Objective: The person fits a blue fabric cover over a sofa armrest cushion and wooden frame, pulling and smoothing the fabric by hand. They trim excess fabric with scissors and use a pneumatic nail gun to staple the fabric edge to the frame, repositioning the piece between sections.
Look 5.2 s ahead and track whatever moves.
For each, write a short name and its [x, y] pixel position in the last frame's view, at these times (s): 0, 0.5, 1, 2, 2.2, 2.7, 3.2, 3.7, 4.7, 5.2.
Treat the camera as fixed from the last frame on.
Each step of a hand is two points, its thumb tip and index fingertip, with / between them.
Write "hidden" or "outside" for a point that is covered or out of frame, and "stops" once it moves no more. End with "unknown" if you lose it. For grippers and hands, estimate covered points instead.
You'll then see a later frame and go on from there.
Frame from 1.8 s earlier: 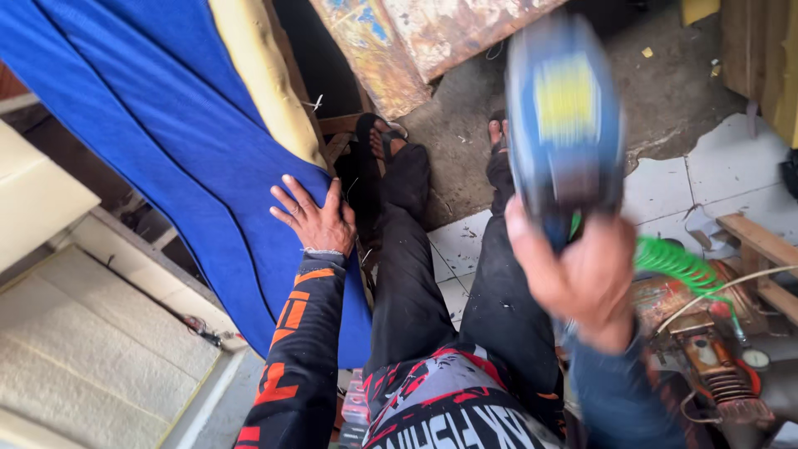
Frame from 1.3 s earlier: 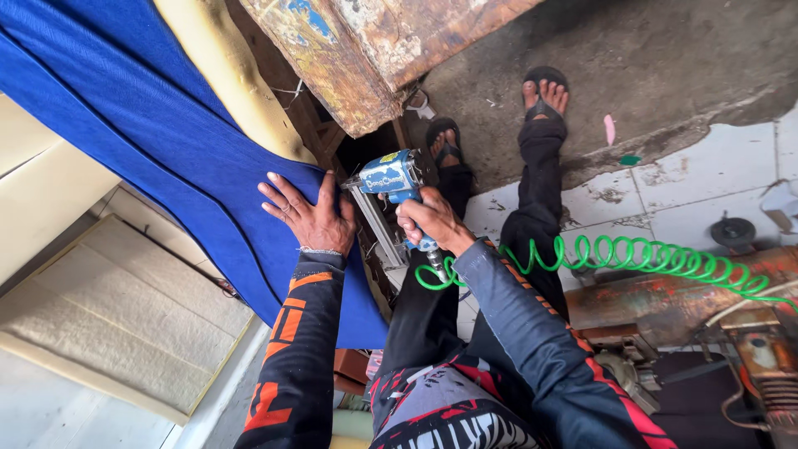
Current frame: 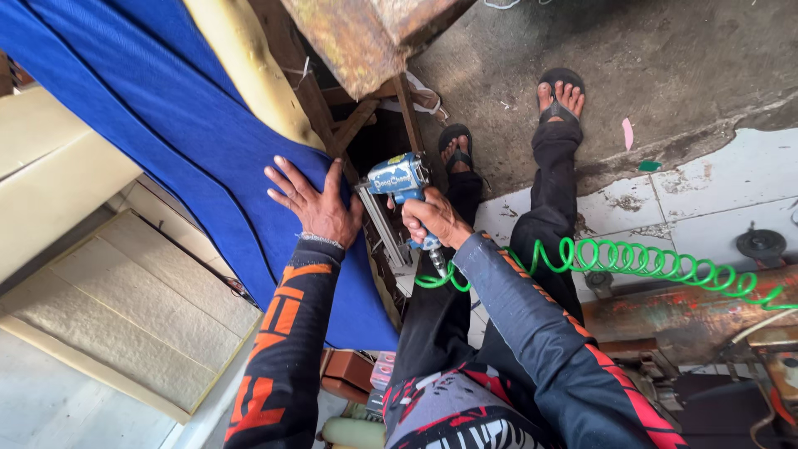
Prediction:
blue pneumatic nail gun: [399, 187] outside hidden hidden hidden hidden hidden hidden hidden hidden
blue fabric cover: [187, 143] [262, 204] [301, 207] [336, 191] [338, 194] [337, 206] [360, 181] [345, 200] [250, 203] [237, 171]
left hand: [354, 197]/[338, 160] [360, 175]/[351, 147] [378, 173]/[366, 141] [276, 248]/[286, 230] [274, 250]/[283, 233] [260, 236]/[276, 216] [267, 227]/[232, 213] [382, 240]/[356, 211] [363, 254]/[352, 230] [371, 241]/[357, 214]
right hand: [407, 210]/[392, 207] [521, 68]/[518, 25] [353, 120]/[362, 111] [441, 206]/[442, 210] [444, 212]/[443, 218] [414, 197]/[418, 193] [411, 198]/[415, 196] [415, 199]/[418, 205] [372, 213]/[373, 235] unknown

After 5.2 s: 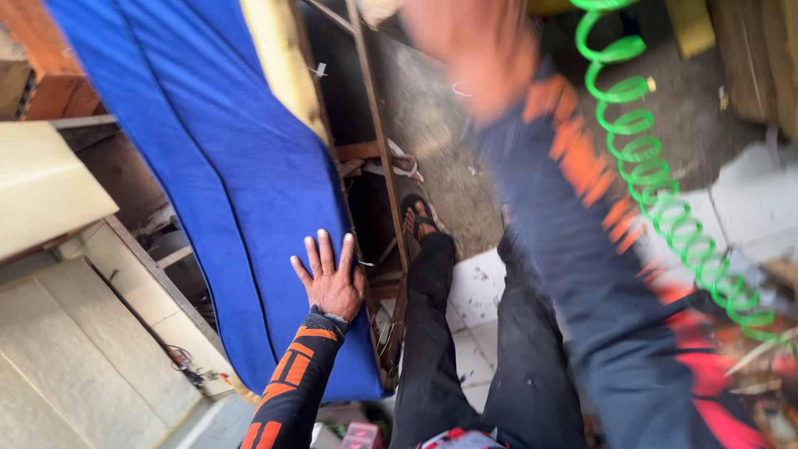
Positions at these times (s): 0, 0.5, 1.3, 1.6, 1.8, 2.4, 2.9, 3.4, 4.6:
blue pneumatic nail gun: hidden [437, 132] [395, 281] [393, 275] [395, 276] [507, 276] [465, 288] [426, 262] [385, 236]
blue fabric cover: [237, 181] [246, 214] [238, 211] [239, 214] [240, 206] [305, 228] [274, 230] [247, 215] [240, 193]
left hand: [357, 270]/[347, 237] [355, 275]/[345, 240] [348, 287]/[336, 245] [350, 285]/[337, 247] [354, 281]/[339, 243] [191, 218]/[172, 210] [298, 228]/[261, 209] [350, 240]/[322, 210] [340, 247]/[311, 211]

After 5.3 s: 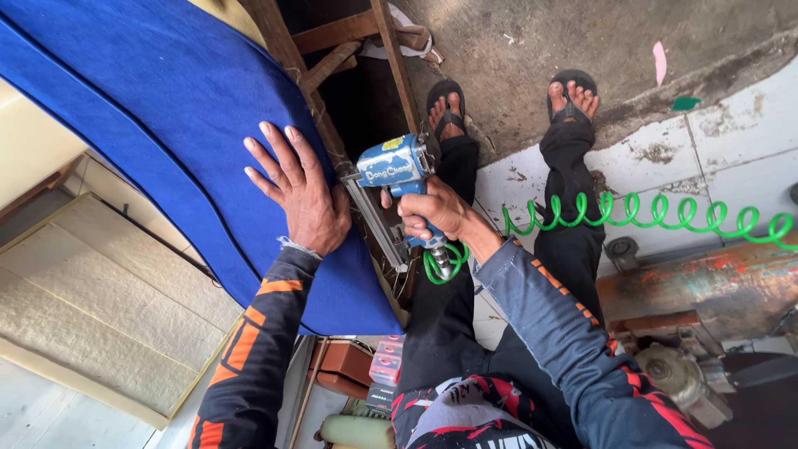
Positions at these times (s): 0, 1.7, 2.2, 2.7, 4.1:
blue fabric cover: [193, 143] [256, 180] [292, 195] [342, 156] [296, 181]
left hand: [336, 191]/[289, 130] [373, 203]/[340, 162] [380, 209]/[340, 166] [221, 276]/[208, 266] [314, 255]/[298, 214]
right hand: [402, 208]/[387, 206] outside [428, 197]/[425, 188] [441, 201]/[451, 197] [422, 193]/[423, 193]

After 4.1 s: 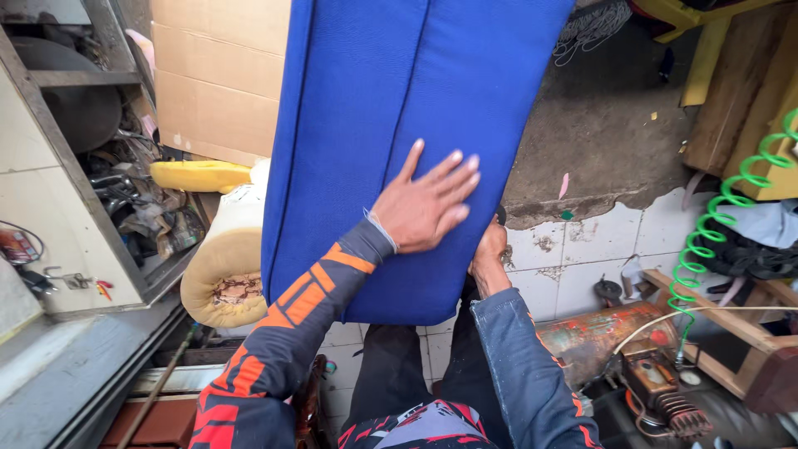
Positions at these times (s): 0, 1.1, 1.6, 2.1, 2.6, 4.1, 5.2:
blue pneumatic nail gun: hidden hidden hidden hidden [452, 220] [441, 237] [513, 208]
blue fabric cover: [393, 137] [372, 62] [371, 99] [377, 98] [402, 89] [405, 96] [391, 192]
left hand: [446, 198]/[461, 153] [438, 212]/[446, 175] [441, 217]/[451, 178] [436, 214]/[439, 177] [426, 214]/[434, 178] [426, 229]/[447, 187] [461, 207]/[482, 173]
right hand: [485, 196]/[471, 200] [523, 156]/[502, 177] unknown

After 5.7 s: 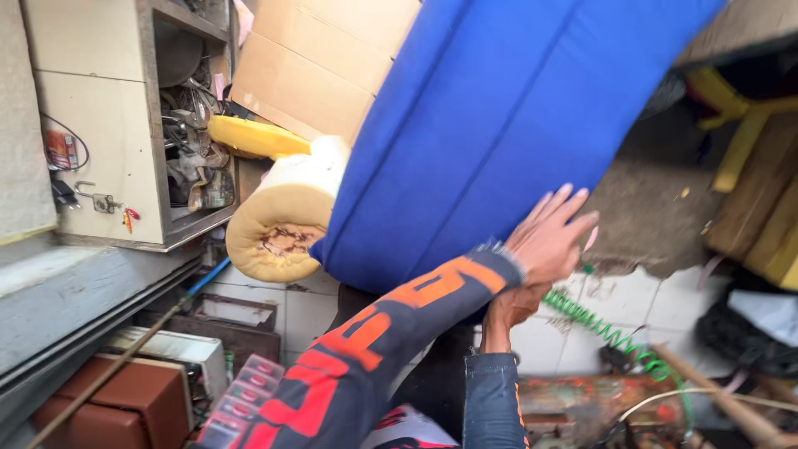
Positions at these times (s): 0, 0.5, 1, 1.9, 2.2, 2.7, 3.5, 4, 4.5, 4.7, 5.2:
blue pneumatic nail gun: [551, 248] [551, 248] [551, 248] [551, 248] [551, 248] [550, 242] [526, 264] [509, 262] [537, 217] [543, 201] [523, 211]
blue fabric cover: [493, 131] [497, 175] [477, 186] [447, 158] [485, 169] [490, 231] [491, 222] [491, 224] [511, 216] stops
left hand: [557, 241]/[579, 209] [348, 189]/[349, 163] [406, 155]/[390, 109] [492, 271]/[510, 245] [492, 271]/[510, 245] [502, 265]/[522, 240] [499, 262]/[528, 235] [492, 266]/[528, 234] [528, 213]/[553, 176] [519, 221]/[556, 187] [521, 226]/[562, 190]
right hand: [543, 264]/[533, 267] [549, 257]/[528, 249] [545, 250]/[521, 254] [492, 250]/[470, 255] [535, 223]/[525, 233] [535, 233]/[557, 231] [500, 266]/[507, 257] [488, 264]/[494, 257] [507, 226]/[515, 210] [509, 210]/[520, 202] [499, 215]/[512, 204]

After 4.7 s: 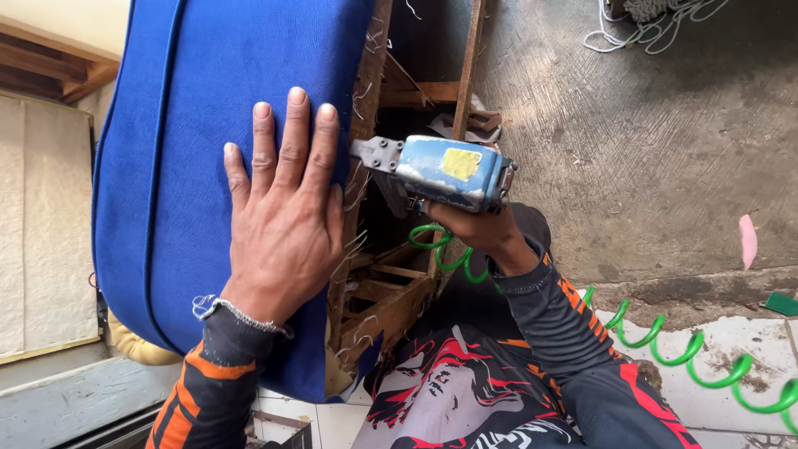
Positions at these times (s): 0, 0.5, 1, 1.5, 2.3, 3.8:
blue pneumatic nail gun: [445, 172] [431, 200] [420, 230] [415, 262] [522, 269] hidden
blue fabric cover: [218, 175] [213, 174] [217, 167] [212, 179] [220, 217] [295, 201]
left hand: [332, 196]/[319, 111] [341, 203]/[324, 111] [337, 232]/[334, 122] [327, 238]/[284, 114] [305, 170]/[301, 131] [203, 201]/[183, 149]
right hand: [428, 210]/[425, 191] [429, 226]/[421, 200] [414, 255]/[404, 235] [411, 284]/[405, 264] [503, 217]/[510, 209] [461, 298]/[438, 281]

